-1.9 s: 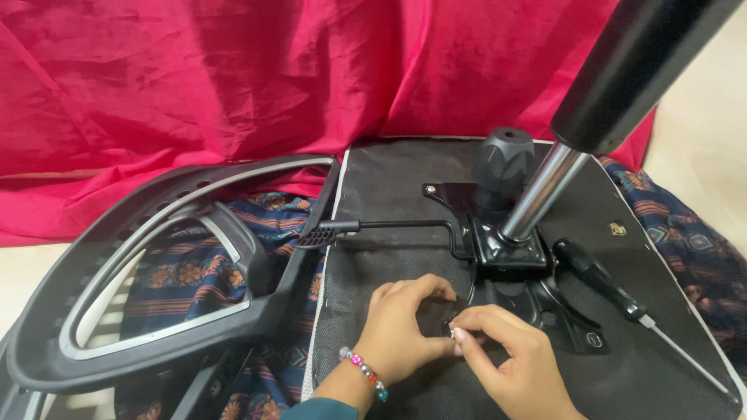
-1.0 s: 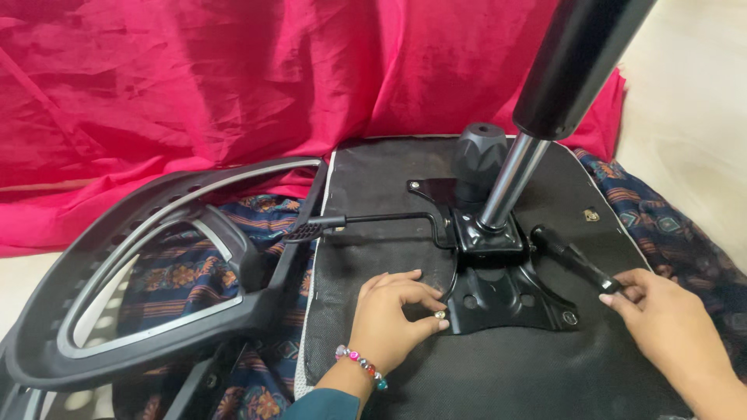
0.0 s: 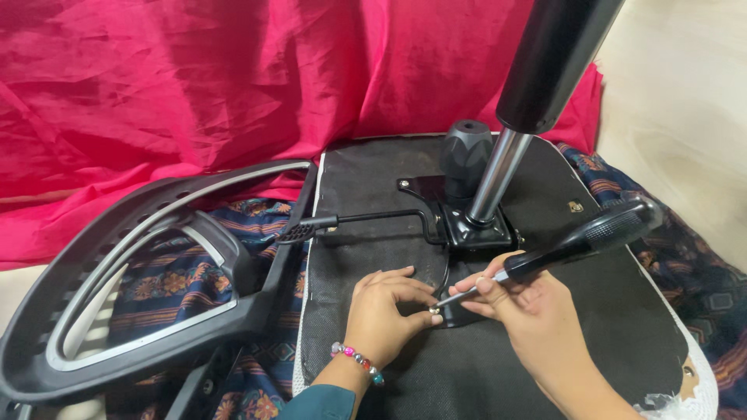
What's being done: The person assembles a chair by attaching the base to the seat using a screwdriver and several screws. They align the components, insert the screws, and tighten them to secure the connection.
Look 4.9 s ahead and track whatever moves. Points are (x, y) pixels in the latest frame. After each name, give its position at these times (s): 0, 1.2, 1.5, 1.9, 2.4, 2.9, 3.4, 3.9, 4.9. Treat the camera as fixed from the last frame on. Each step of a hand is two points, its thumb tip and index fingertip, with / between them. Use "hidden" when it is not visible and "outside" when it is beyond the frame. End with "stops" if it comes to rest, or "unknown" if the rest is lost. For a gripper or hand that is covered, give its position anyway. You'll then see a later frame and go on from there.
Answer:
black-handled screwdriver: (531, 264) (455, 243) (460, 240) (463, 246) (469, 243) (457, 242) (480, 252) (453, 249) (458, 244)
left hand: (439, 319)/(434, 308) (442, 312)/(432, 295) (446, 313)/(434, 301) (447, 313)/(438, 300) (448, 310)/(440, 296) (454, 319)/(442, 299) (447, 315)/(438, 303) (453, 320)/(440, 300) (454, 318)/(440, 303)
right hand: (484, 278)/(483, 274) (433, 280)/(443, 259) (436, 280)/(447, 259) (449, 289)/(441, 284) (443, 283)/(448, 273) (447, 288)/(441, 280) (440, 288)/(451, 277) (443, 289)/(447, 280) (440, 282)/(456, 275)

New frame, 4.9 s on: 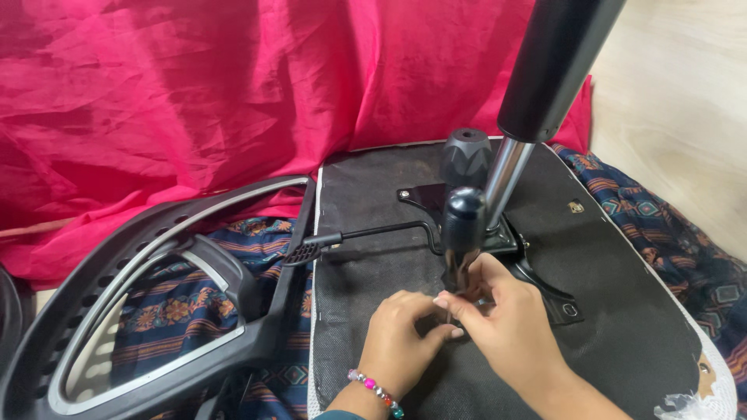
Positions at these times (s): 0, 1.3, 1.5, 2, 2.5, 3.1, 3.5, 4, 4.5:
black-handled screwdriver: (460, 258) (457, 266) (473, 267) (465, 256) (473, 266) (459, 272) (457, 262) (453, 266) (453, 271)
left hand: (459, 331)/(443, 316) (456, 331)/(445, 316) (455, 329)/(444, 320) (457, 334)/(447, 315) (449, 327)/(448, 316) (448, 324)/(445, 318) (455, 331)/(448, 318) (444, 321)/(446, 319) (449, 326)/(443, 321)
right hand: (444, 296)/(459, 288) (437, 299)/(452, 295) (437, 298)/(459, 298) (452, 296)/(457, 293) (451, 308)/(444, 302) (439, 310)/(443, 288) (444, 304)/(459, 304) (446, 305)/(438, 293) (440, 307)/(450, 293)

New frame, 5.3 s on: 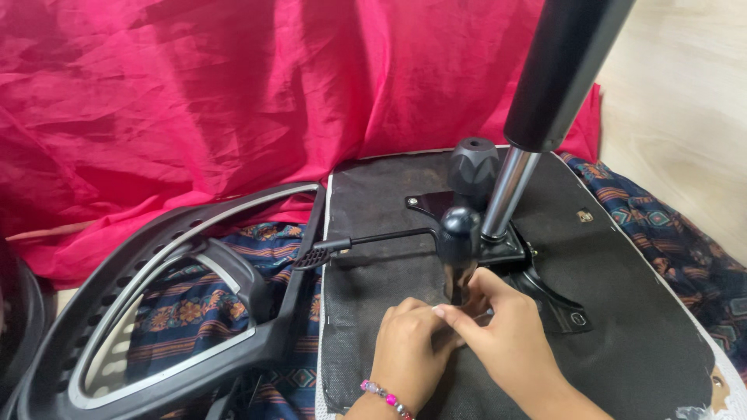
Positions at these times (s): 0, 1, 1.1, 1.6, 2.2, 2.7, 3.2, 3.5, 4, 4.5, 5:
black-handled screwdriver: (458, 270) (464, 269) (457, 271) (448, 268) (465, 267) (458, 269) (479, 263) (478, 272) (483, 276) (477, 273) (491, 269)
left hand: (463, 335)/(455, 321) (461, 335)/(453, 328) (461, 335)/(453, 327) (451, 326)/(449, 328) (464, 358)/(449, 301) (458, 340)/(445, 319) (455, 335)/(445, 326) (454, 336)/(448, 325) (458, 337)/(448, 325) (455, 334)/(448, 323) (459, 338)/(451, 326)
right hand: (443, 307)/(460, 304) (451, 309)/(454, 305) (446, 312)/(456, 309) (450, 310)/(443, 295) (449, 310)/(454, 292) (443, 311)/(459, 309) (473, 285)/(459, 249) (472, 299)/(466, 271) (446, 290)/(457, 282) (463, 306)/(449, 286) (457, 288)/(475, 275)

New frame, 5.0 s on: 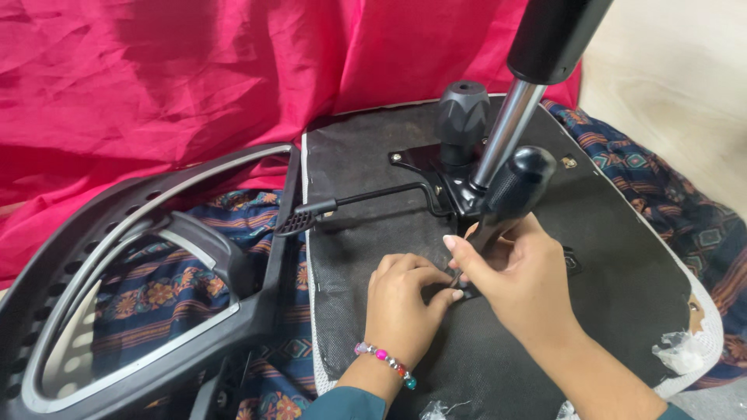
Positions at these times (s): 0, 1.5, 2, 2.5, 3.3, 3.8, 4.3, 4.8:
black-handled screwdriver: (490, 223) (633, 101) (638, 107) (647, 107) (637, 102) (603, 99) stops
left hand: (456, 295)/(447, 284) (452, 291)/(453, 284) (503, 247)/(495, 247) (586, 181)/(588, 166) (559, 129)/(570, 124) (651, 94)/(623, 88) (638, 97)/(613, 84) (625, 93)/(611, 78)
right hand: (455, 245)/(473, 230) (610, 112)/(616, 113) (610, 117)/(619, 122) (620, 111)/(631, 113) (611, 112)/(621, 115) (597, 118)/(607, 107) (589, 128)/(596, 120) (586, 124)/(584, 116)

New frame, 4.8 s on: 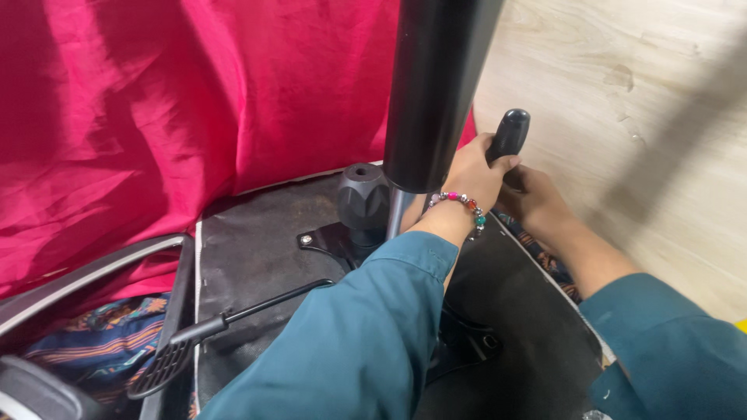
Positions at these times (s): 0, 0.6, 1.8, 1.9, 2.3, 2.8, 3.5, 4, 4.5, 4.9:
black-handled screwdriver: (501, 159) (512, 158) (560, 332) (551, 352) (511, 378) (521, 358) (505, 311) (477, 320) (448, 295) (403, 301)
left hand: (516, 158)/(504, 144) (523, 168)/(507, 150) (409, 332)/(414, 323) (397, 342)/(400, 331) (387, 382)/(385, 348) (389, 389)/(380, 378) (394, 401)/(379, 341) (391, 394)/(370, 333) (388, 394)/(380, 362) (388, 383)/(380, 366)
right hand: (490, 186)/(488, 177) (498, 182)/(509, 172) (526, 312)/(519, 307) (513, 332)/(506, 323) (472, 363)/(473, 347) (482, 357)/(495, 338) (464, 322)/(477, 301) (445, 328)/(457, 308) (403, 330)/(420, 302) (367, 339)/(375, 310)

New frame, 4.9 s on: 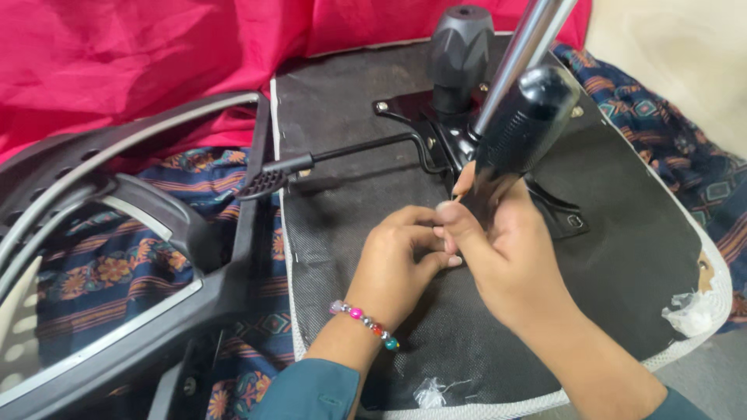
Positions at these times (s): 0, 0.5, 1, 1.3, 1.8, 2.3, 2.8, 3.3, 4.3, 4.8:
black-handled screwdriver: (500, 169) (491, 178) (492, 177) (488, 174) (491, 169) (508, 178) (482, 174) (508, 171) (505, 184) (488, 174)
right hand: (454, 205)/(460, 180) (457, 220)/(464, 191) (483, 199)/(455, 168) (467, 220)/(463, 192) (480, 191)/(456, 177) (467, 202)/(486, 183) (467, 211)/(462, 178) (508, 198)/(486, 162) (462, 212)/(484, 177) (470, 210)/(456, 192)

